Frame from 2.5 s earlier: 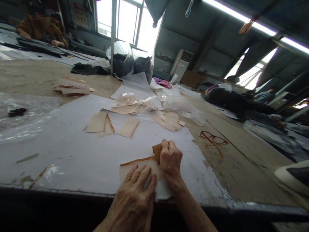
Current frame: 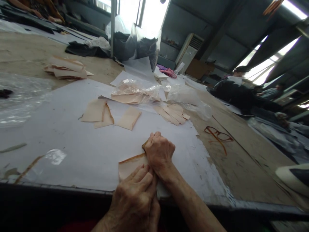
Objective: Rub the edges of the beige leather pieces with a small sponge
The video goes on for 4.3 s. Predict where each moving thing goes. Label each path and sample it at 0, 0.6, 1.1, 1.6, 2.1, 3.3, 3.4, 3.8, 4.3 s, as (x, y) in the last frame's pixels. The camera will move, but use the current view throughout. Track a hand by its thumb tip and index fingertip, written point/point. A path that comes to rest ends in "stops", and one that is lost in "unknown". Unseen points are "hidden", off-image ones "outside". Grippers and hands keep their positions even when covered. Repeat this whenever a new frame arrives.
small brown sponge: (145, 146) (147, 132) (147, 152) (142, 140) (156, 145) (153, 156) (149, 154) (145, 140) (147, 151)
beige leather piece: (138, 165) (142, 164) (140, 165) (137, 161) (146, 168) (143, 169) (142, 168) stops
left hand: (153, 192)/(161, 180) (153, 192)/(163, 175) (154, 196)/(162, 186) (152, 190)/(160, 176) (152, 198)/(164, 186) (153, 203)/(165, 193) (152, 203)/(163, 195) (152, 203)/(164, 188) (154, 203)/(162, 194)
right hand: (154, 133)/(155, 139) (159, 123)/(156, 128) (155, 139)/(155, 144) (150, 129)/(151, 134) (161, 130)/(160, 138) (161, 140)/(160, 146) (158, 142)/(158, 147) (157, 131)/(156, 135) (155, 139)/(155, 144)

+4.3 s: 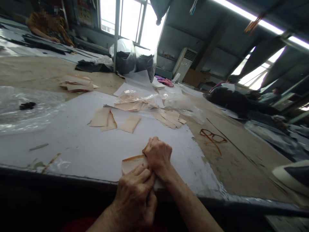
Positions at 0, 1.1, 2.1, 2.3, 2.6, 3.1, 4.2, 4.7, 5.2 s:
small brown sponge: (145, 151) (150, 148) (139, 141) (149, 140) (141, 153) (138, 144) (151, 149) (142, 141) (136, 149)
beige leather piece: (139, 164) (143, 163) (137, 163) (146, 164) (136, 165) (136, 163) (143, 164) (140, 163) (134, 164)
left hand: (150, 191)/(157, 184) (149, 190)/(158, 181) (150, 192)/(158, 174) (149, 192)/(159, 177) (151, 193)/(157, 190) (148, 188)/(158, 172) (150, 193)/(159, 175) (150, 192)/(159, 177) (149, 189)/(157, 183)
right hand: (152, 140)/(152, 145) (156, 135)/(155, 141) (148, 130)/(148, 134) (155, 129)/(153, 135) (148, 141)/(149, 147) (146, 131)/(146, 135) (157, 134)/(155, 141) (152, 131)/(150, 137) (142, 136)/(143, 141)

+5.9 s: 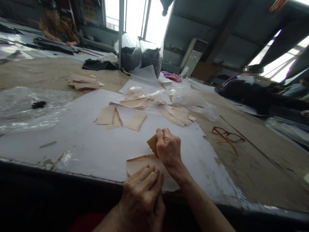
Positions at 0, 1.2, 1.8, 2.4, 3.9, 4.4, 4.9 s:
small brown sponge: (153, 145) (152, 141) (142, 146) (163, 154) (150, 139) (147, 147) (160, 142)
beige leather piece: (149, 164) (153, 169) (143, 168) (155, 166) (152, 166) (148, 163) (155, 169)
left hand: (156, 193)/(168, 176) (157, 197)/(169, 183) (158, 198)/(168, 193) (161, 197)/(179, 181) (152, 200)/(161, 175) (152, 199)/(161, 174) (150, 203)/(162, 178)
right hand: (159, 129)/(157, 137) (157, 127)/(155, 137) (150, 134)/(151, 139) (169, 139)/(167, 150) (160, 128)/(161, 133) (154, 135)/(156, 141) (164, 130)/(165, 136)

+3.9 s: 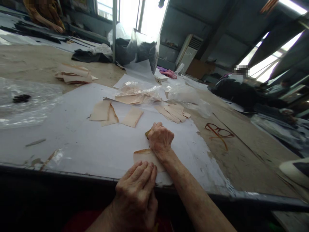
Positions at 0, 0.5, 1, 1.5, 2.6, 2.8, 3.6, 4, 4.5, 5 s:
small brown sponge: (148, 135) (145, 143) (158, 138) (147, 135) (146, 149) (144, 144) (142, 147) (140, 141) (142, 147) (139, 133)
beige leather piece: (151, 161) (147, 159) (153, 164) (153, 162) (145, 162) (145, 160) (140, 161) (141, 158) (139, 159) (144, 159)
left hand: (151, 193)/(160, 169) (151, 192)/(159, 168) (150, 196)/(161, 173) (150, 196)/(162, 174) (150, 196)/(162, 173) (149, 193)/(161, 171) (150, 193)/(159, 174) (150, 194)/(158, 170) (150, 195)/(158, 176) (148, 189)/(157, 167)
right hand: (158, 123)/(158, 128) (152, 131)/(153, 137) (163, 126)/(163, 132) (155, 123)/(156, 128) (155, 134)/(155, 140) (150, 131)/(151, 137) (148, 134)/(150, 140) (147, 128)/(148, 134) (151, 130)/(151, 137) (149, 120)/(150, 125)

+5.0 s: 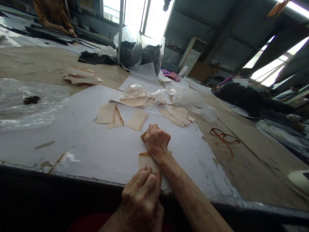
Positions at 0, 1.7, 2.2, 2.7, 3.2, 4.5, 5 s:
small brown sponge: (143, 137) (169, 152) (171, 152) (173, 152) (175, 151) (168, 140) (156, 144)
beige leather piece: (150, 164) (162, 170) (163, 165) (165, 159) (164, 161) (162, 164) (155, 159)
left hand: (154, 197)/(163, 173) (172, 204)/(181, 191) (172, 192)/(180, 185) (178, 193)/(182, 189) (174, 186)/(180, 176) (170, 191)/(178, 185) (168, 188)/(174, 180)
right hand: (154, 124)/(154, 130) (178, 138)/(173, 148) unknown

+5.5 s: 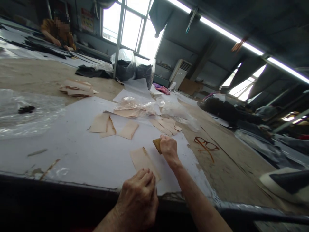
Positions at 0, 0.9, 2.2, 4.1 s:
small brown sponge: (157, 145) (154, 141) (153, 145) (150, 146)
right hand: (162, 136)/(159, 144) (159, 134)/(157, 142) (159, 135)/(156, 142) (155, 136)/(153, 144)

